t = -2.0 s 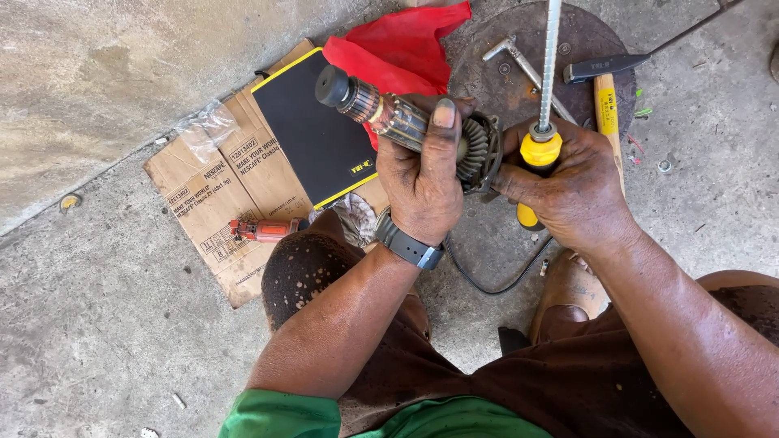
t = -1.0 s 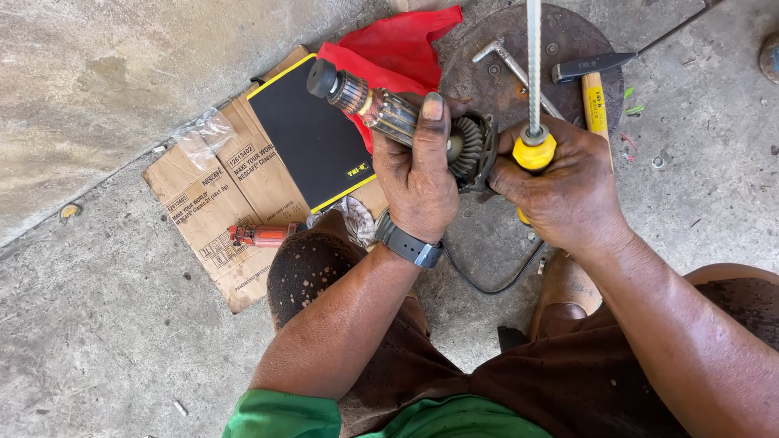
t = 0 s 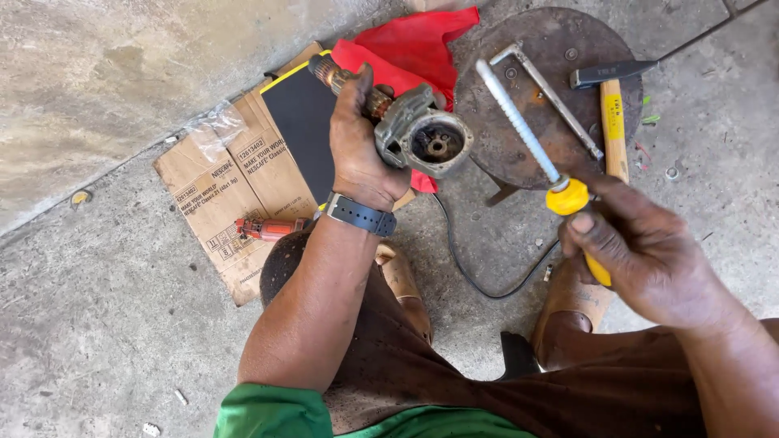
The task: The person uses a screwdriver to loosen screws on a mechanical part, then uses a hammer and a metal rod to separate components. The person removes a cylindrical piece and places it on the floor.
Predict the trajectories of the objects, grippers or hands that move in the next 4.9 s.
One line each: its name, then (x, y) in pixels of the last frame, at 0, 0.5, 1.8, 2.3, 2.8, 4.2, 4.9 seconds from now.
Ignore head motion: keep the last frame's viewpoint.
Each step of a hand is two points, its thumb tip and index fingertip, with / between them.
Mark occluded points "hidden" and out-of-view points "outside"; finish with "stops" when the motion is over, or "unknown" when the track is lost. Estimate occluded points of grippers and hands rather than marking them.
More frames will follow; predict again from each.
yellow and black screwdriver: (560, 185) (527, 212) (522, 208) (525, 194) (535, 191) (538, 181) (514, 142)
cylindrical motor armature: (353, 88) (325, 72) (319, 69) (316, 72) (315, 71) (315, 73) (376, 87)
gray metal gear housing: (426, 136) (428, 137) (425, 143) (424, 139) (428, 141) (430, 141) (471, 155)
left hand: (366, 67)/(383, 92) (346, 60)/(370, 88) (343, 63)/(375, 82) (342, 66)/(374, 83) (344, 66)/(375, 83) (342, 63)/(379, 86) (409, 79)/(419, 96)
right hand: (586, 225)/(564, 175) (556, 252)/(547, 211) (552, 248)/(542, 205) (542, 230)/(558, 186) (558, 224)/(573, 191) (545, 201)/(566, 169) (480, 156)/(490, 141)

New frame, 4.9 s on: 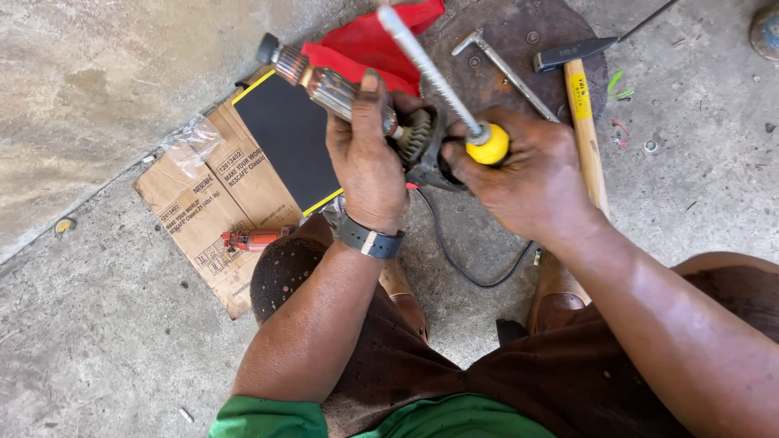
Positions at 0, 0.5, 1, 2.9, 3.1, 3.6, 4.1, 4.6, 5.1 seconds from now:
yellow and black screwdriver: (480, 134) (480, 120) (487, 121) hidden hidden hidden hidden (576, 159) (576, 159)
cylindrical motor armature: (335, 91) (344, 96) (353, 97) (388, 98) (375, 126) (362, 195) (387, 119) (352, 75) (391, 80)
gray metal gear housing: (438, 151) (441, 144) (449, 149) (471, 141) (469, 172) (463, 241) (420, 156) (402, 131) (464, 154)
wooden-handled hammer: (583, 119) (583, 119) (583, 119) (583, 119) (583, 119) (583, 119) (591, 128) (689, 77) (527, 132)
left hand: (366, 80)/(380, 96) (379, 86)/(387, 96) (388, 85)/(394, 92) (431, 101)/(435, 108) (428, 127)/(427, 116) (407, 195)/(419, 198) (414, 138)/(418, 108) (392, 76)/(381, 65) (431, 71)/(423, 82)
right hand: (448, 151)/(455, 135) (443, 143)/(456, 141) (447, 154)/(475, 154) outside (530, 177)/(548, 73) (430, 270)/(464, 173) (581, 139)/(609, 133) (641, 120)/(639, 127) (492, 169)/(498, 139)

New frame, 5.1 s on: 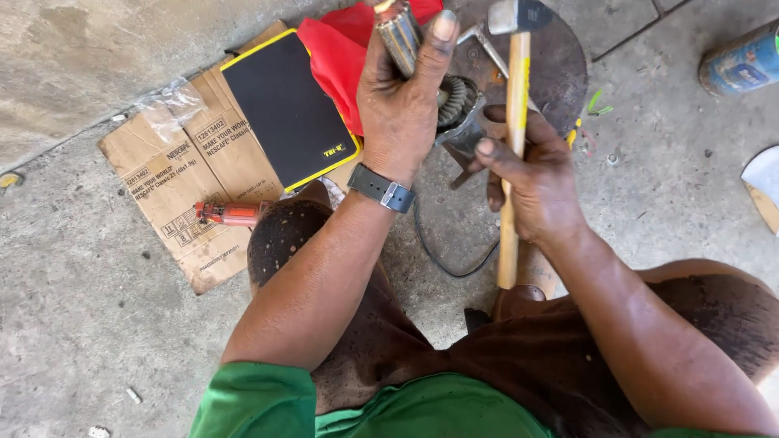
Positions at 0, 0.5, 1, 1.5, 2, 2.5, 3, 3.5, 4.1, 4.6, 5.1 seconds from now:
cylindrical motor armature: (403, 40) (430, 51) (399, 61) (410, 64) (411, 64) (412, 68) (389, 93) (370, 82) (315, 51) (318, 67) (397, 148)
gray metal gear housing: (464, 122) (477, 117) (438, 104) (450, 115) (449, 116) (438, 121) (441, 128) (419, 110) (367, 158) (414, 155) (499, 145)
wooden-handled hammer: (517, 116) (506, 125) (536, 168) (543, 177) (526, 173) (505, 170) (561, 174) (589, 114) (561, 111) (574, 136) (574, 136)
left hand: (445, 33)/(432, 48) (462, 75)/(444, 58) (429, 84)/(398, 37) (438, 84)/(413, 47) (439, 88)/(409, 57) (430, 91)/(410, 63) (417, 121)/(420, 84) (406, 98)/(379, 48) (321, 74)/(352, 88) (348, 88)/(374, 100) (427, 152)/(462, 96)
right hand: (483, 147)/(490, 119) (479, 141)/(481, 140) (531, 186)/(543, 148) (525, 198)/(534, 160) (510, 191)/(516, 157) (509, 199)/(516, 171) (549, 147)/(557, 148) (584, 117)/(583, 59) (534, 124)/(540, 107) (458, 156)/(432, 154) (546, 115)/(522, 104)

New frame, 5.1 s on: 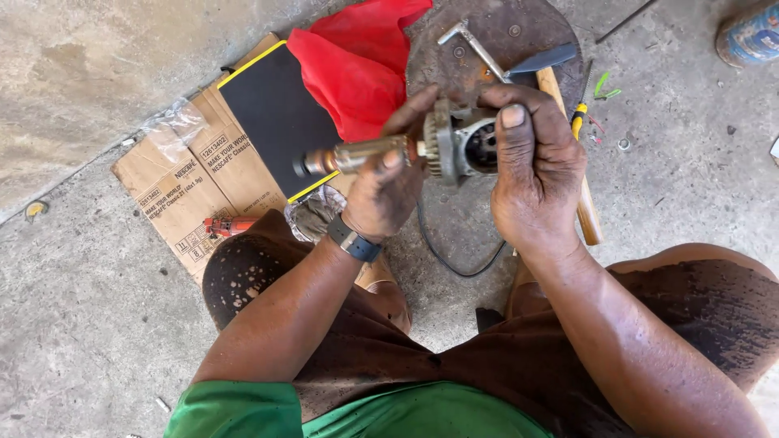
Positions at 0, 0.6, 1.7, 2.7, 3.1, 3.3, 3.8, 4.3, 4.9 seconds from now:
cylindrical motor armature: (369, 155) (457, 215) (373, 212) (392, 206) (413, 214) (415, 222) (420, 224) (421, 214) (420, 208)
gray metal gear housing: (472, 144) (477, 178) (323, 144) (358, 154) (375, 155) (373, 157) (389, 161) stops
L-shaped metal socket rod: (492, 64) (492, 64) (500, 63) (642, 43) (628, 45) (595, 76) (573, 106) (582, 110) (584, 74)
left hand: (398, 156)/(434, 95) (420, 197)/(435, 124) (320, 175)/(344, 103) (342, 143)/(377, 114) (358, 135)/(386, 116) (355, 128)/(390, 118) (373, 127)/(407, 116) (392, 133)/(414, 122) (383, 129)/(408, 120)
right hand: (515, 109)/(492, 99) (457, 170)/(454, 141) (518, 111)/(533, 103) (578, 54)/(593, 36) (574, 42)/(588, 35) (512, 99)/(526, 76) (470, 134)/(494, 110) (485, 142)/(498, 113) (516, 92)/(522, 87)

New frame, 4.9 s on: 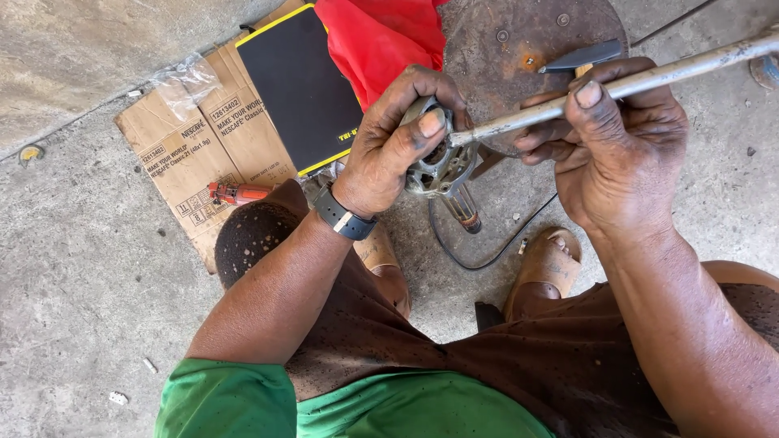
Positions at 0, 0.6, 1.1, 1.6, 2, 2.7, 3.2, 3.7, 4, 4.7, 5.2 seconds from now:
cylindrical motor armature: (459, 203) (473, 191) (487, 197) (489, 194) (480, 181) (423, 153) (424, 164) (429, 160) (435, 160) (451, 158) (463, 180)
gray metal gear housing: (436, 148) (444, 148) (447, 155) (440, 154) (426, 149) (375, 125) (378, 140) (384, 135) (390, 134) (404, 132) (434, 166)
wooden-handled hammer: (584, 71) (584, 71) (584, 71) (584, 71) (584, 71) (679, 119) (742, 84) outside (746, 109) outside outside
L-shaped metal socket rod: (645, 80) (639, 94) (633, 100) (651, 109) (612, 90) (514, 45) (493, 68) (502, 67) (512, 69) (528, 61) (621, 157)
left hand: (435, 115)/(457, 108) (440, 120)/(456, 109) (443, 117)/(447, 120) (493, 170)/(482, 140) (475, 151)/(457, 135) (417, 117)/(394, 111) (416, 127)/(395, 122) (423, 126)/(401, 121) (431, 126)/(410, 121) (449, 127)/(427, 118) (483, 177)/(468, 155)
right hand: (578, 92)/(582, 87) (547, 98)/(579, 98) (527, 110)/(569, 106) (509, 132)/(558, 117) (524, 143)/(554, 98) (655, 158)/(626, 158) (727, 146)/outside (765, 133)/outside (755, 156)/outside outside outside/(723, 119)

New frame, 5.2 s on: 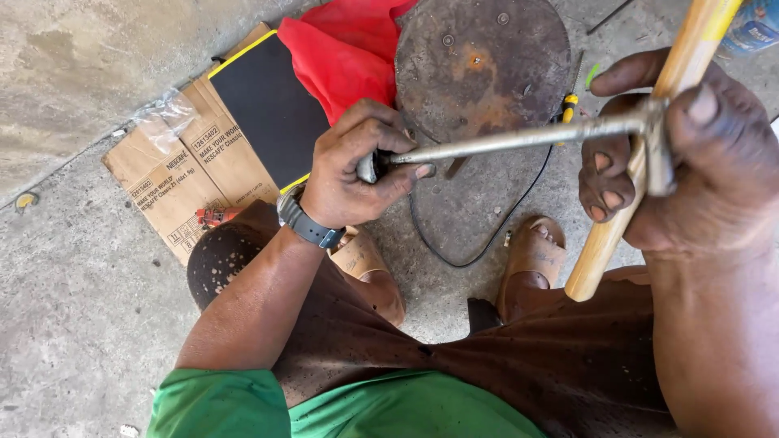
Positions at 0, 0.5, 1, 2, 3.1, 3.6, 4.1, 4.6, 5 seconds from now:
cylindrical motor armature: (408, 175) (420, 197) (421, 191) hidden (350, 155) (424, 122) (492, 71) (475, 62) (475, 52)
gray metal gear housing: (380, 165) (352, 156) (358, 159) (373, 157) (308, 130) (388, 85) (463, 33) (438, 2) (415, 28)
wooden-handled hammer: (672, 91) (684, 110) (693, 123) (689, 105) (604, 138) outside outside outside (590, 56)
L-shaped metal socket rod: (536, 136) (532, 142) (529, 147) (524, 141) (424, 85) (525, 28) outside outside outside
left hand: (427, 170)/(410, 151) (274, 138)/(340, 55) (299, 149)/(355, 67) (428, 165)/(416, 140) (344, 124)/(330, 115) (430, 85)/(414, 71) (501, 32)/(489, 19) outside outside

